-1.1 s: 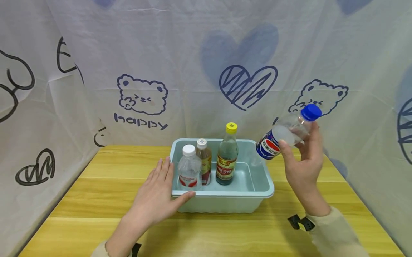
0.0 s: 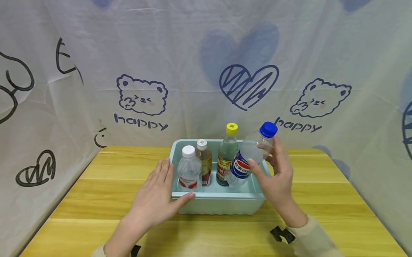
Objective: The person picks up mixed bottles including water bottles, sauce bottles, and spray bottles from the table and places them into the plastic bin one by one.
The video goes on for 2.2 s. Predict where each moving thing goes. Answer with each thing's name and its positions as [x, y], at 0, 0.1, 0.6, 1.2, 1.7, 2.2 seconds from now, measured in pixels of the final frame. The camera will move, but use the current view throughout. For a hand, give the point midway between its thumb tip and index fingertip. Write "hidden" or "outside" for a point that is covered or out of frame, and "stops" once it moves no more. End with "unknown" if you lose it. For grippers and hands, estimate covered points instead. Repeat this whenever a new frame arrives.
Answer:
Pepsi bottle with blue cap: [250, 155] [248, 156] [232, 164] [226, 170] [224, 172] [224, 173]
right hand: [255, 146] [252, 147] [235, 157] [227, 162] [225, 165] [225, 165]

